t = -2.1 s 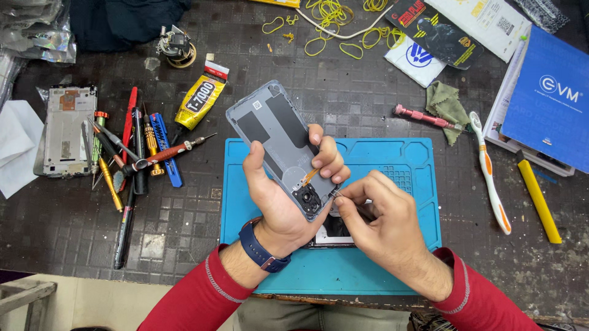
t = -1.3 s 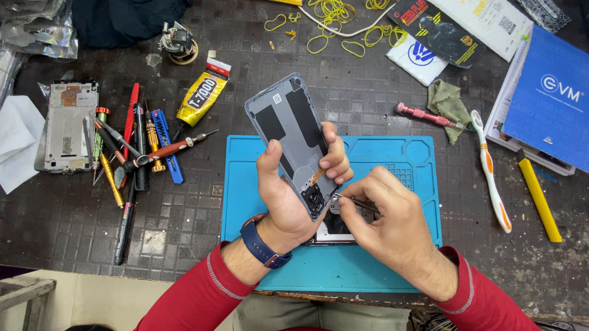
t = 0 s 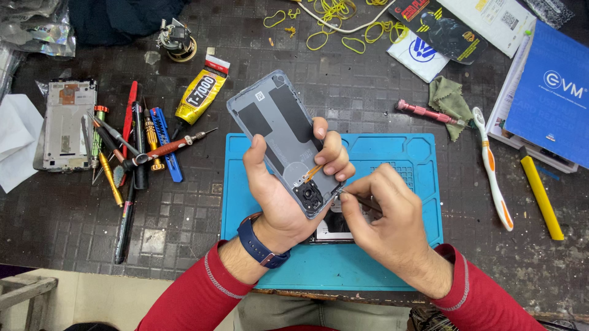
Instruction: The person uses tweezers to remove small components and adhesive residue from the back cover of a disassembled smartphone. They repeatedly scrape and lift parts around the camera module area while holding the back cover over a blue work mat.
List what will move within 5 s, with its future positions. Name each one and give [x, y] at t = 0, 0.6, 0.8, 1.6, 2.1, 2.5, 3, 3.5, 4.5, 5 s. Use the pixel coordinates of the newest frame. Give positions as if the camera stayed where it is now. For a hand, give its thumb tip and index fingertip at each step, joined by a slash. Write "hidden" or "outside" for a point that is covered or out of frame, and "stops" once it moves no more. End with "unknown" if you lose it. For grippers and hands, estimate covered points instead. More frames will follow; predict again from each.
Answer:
metal tweezers: [370, 204] [372, 192] [373, 193] [372, 197] [373, 195] [372, 196] [371, 199] [371, 199] [391, 173] [388, 167]
left hand: [251, 134]/[316, 139] [260, 144]/[324, 146] [258, 146]/[323, 147] [249, 140]/[310, 141] [247, 138]/[309, 141] [261, 145]/[320, 149] [257, 147]/[313, 146] [253, 142]/[309, 144] [250, 133]/[318, 129] [258, 125]/[320, 135]
right hand: [345, 197]/[353, 195] [352, 191]/[355, 182] [352, 192]/[356, 185] [347, 188]/[353, 186] [348, 190]/[355, 186] [350, 194]/[357, 190] [348, 193]/[357, 192] [346, 191]/[355, 191] [358, 183]/[354, 177] [359, 185]/[346, 184]

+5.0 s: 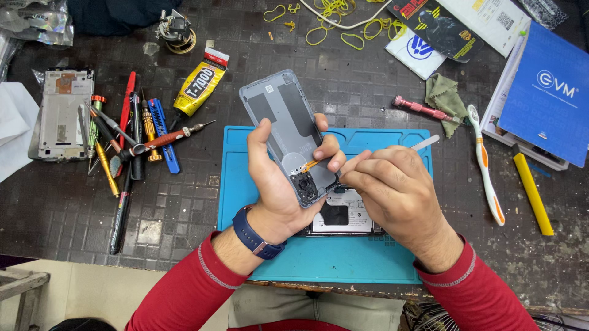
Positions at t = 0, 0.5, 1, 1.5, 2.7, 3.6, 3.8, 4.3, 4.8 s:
blue-gray phone back cover: [288, 136] [289, 139] [289, 138] [291, 134] [275, 132] [265, 130] stops
metal tweezers: [388, 161] [385, 163] [383, 165] [377, 175] [371, 178] [365, 182] [372, 184] stops
left hand: [261, 118]/[322, 128] [264, 119]/[320, 132] [263, 117]/[320, 133] [261, 114]/[320, 130] [244, 116]/[307, 123] [229, 124]/[299, 117] [230, 124]/[301, 120] [227, 125]/[299, 119] [226, 127]/[298, 119]
right hand: [360, 179]/[347, 177] [354, 184]/[344, 179] [354, 186]/[344, 180] [349, 186]/[353, 168] [358, 180]/[358, 172] [353, 183]/[353, 172] [354, 184]/[357, 172] [352, 185]/[360, 167] [353, 186]/[362, 169]

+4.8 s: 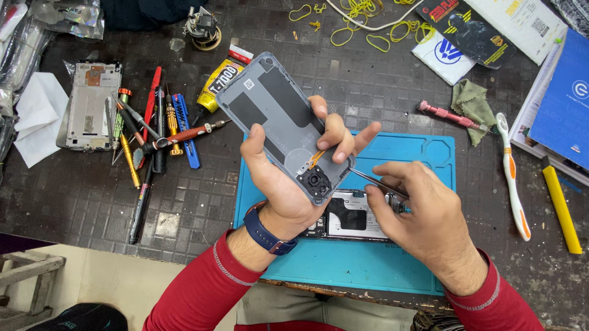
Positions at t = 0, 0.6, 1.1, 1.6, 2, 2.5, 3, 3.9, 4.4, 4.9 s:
metal tweezers: [391, 188] [389, 188] [388, 188] [386, 184] [385, 185] [380, 190] [378, 187] [381, 195] stops
right hand: [372, 189]/[383, 173] [370, 187]/[379, 176] [371, 187]/[379, 178] [375, 185]/[381, 176] [372, 187]/[379, 177] [367, 191]/[374, 183] [368, 189]/[374, 178] [363, 192]/[374, 178] [363, 190]/[373, 180] [363, 194]/[377, 185]

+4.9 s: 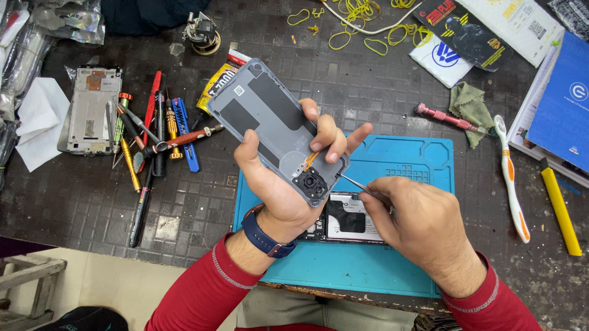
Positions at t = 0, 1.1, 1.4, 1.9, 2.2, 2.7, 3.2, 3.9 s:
metal tweezers: [379, 197] [371, 189] [378, 194] [377, 196] [375, 197] [372, 197] [379, 200] [390, 192]
right hand: [363, 197]/[377, 187] [368, 195]/[369, 182] [362, 195]/[375, 184] [360, 198]/[371, 188] [363, 198]/[368, 189] [362, 200]/[365, 190] [357, 201]/[365, 180] [374, 190]/[388, 180]

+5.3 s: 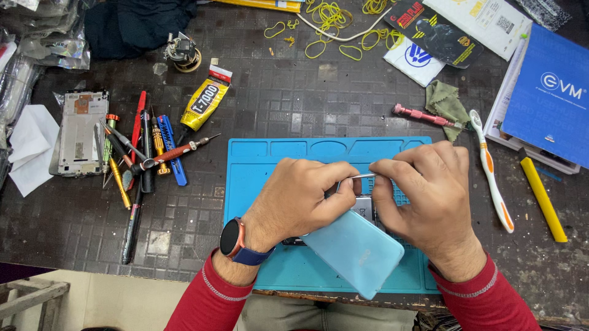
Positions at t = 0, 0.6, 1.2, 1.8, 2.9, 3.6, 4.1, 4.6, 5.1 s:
blue-gray phone back cover: [345, 244] [352, 244] [359, 238] [368, 233] [317, 252] [303, 188] [246, 179] [258, 197] [290, 183]
metal tweezers: [370, 175] [373, 183] [380, 185] [385, 185] [478, 161] [473, 152] [408, 194] [368, 243] [359, 262]
left hand: [349, 187]/[353, 183] [353, 197]/[343, 201] [353, 193]/[335, 202] [350, 188]/[329, 199] [322, 169]/[331, 181] [288, 120]/[296, 109] [287, 120]/[324, 153] [271, 122]/[320, 162] [295, 131]/[342, 160]
right hand: [381, 177]/[378, 168] [386, 183]/[393, 184] [404, 174]/[414, 186] [417, 177]/[428, 191] [503, 151]/[483, 164] [498, 140]/[476, 160] [394, 203]/[407, 197] [335, 244]/[347, 220] [331, 246]/[343, 234]

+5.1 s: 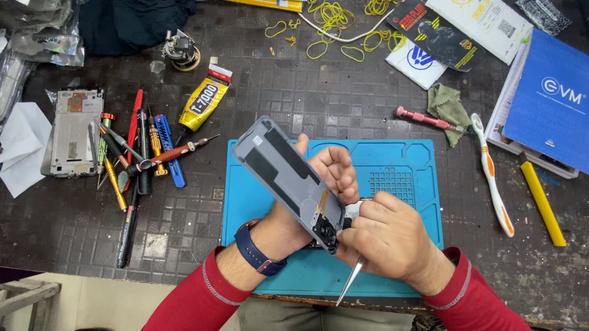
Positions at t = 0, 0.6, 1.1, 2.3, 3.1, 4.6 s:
blue-gray phone back cover: [290, 184] [306, 149] [295, 145] [296, 148] [311, 149] [274, 153]
metal tweezers: [360, 264] [353, 252] [368, 205] [360, 204] [357, 203] [346, 241]
left hand: [295, 131]/[343, 161] [292, 139]/[366, 139] [256, 137]/[355, 135] [262, 138]/[340, 147] [273, 134]/[352, 157] [232, 178]/[323, 145]
right hand: [332, 247]/[345, 236] [336, 249]/[343, 230] [358, 209]/[360, 194] [344, 213]/[346, 203] [339, 218]/[338, 206] [326, 235]/[335, 235]

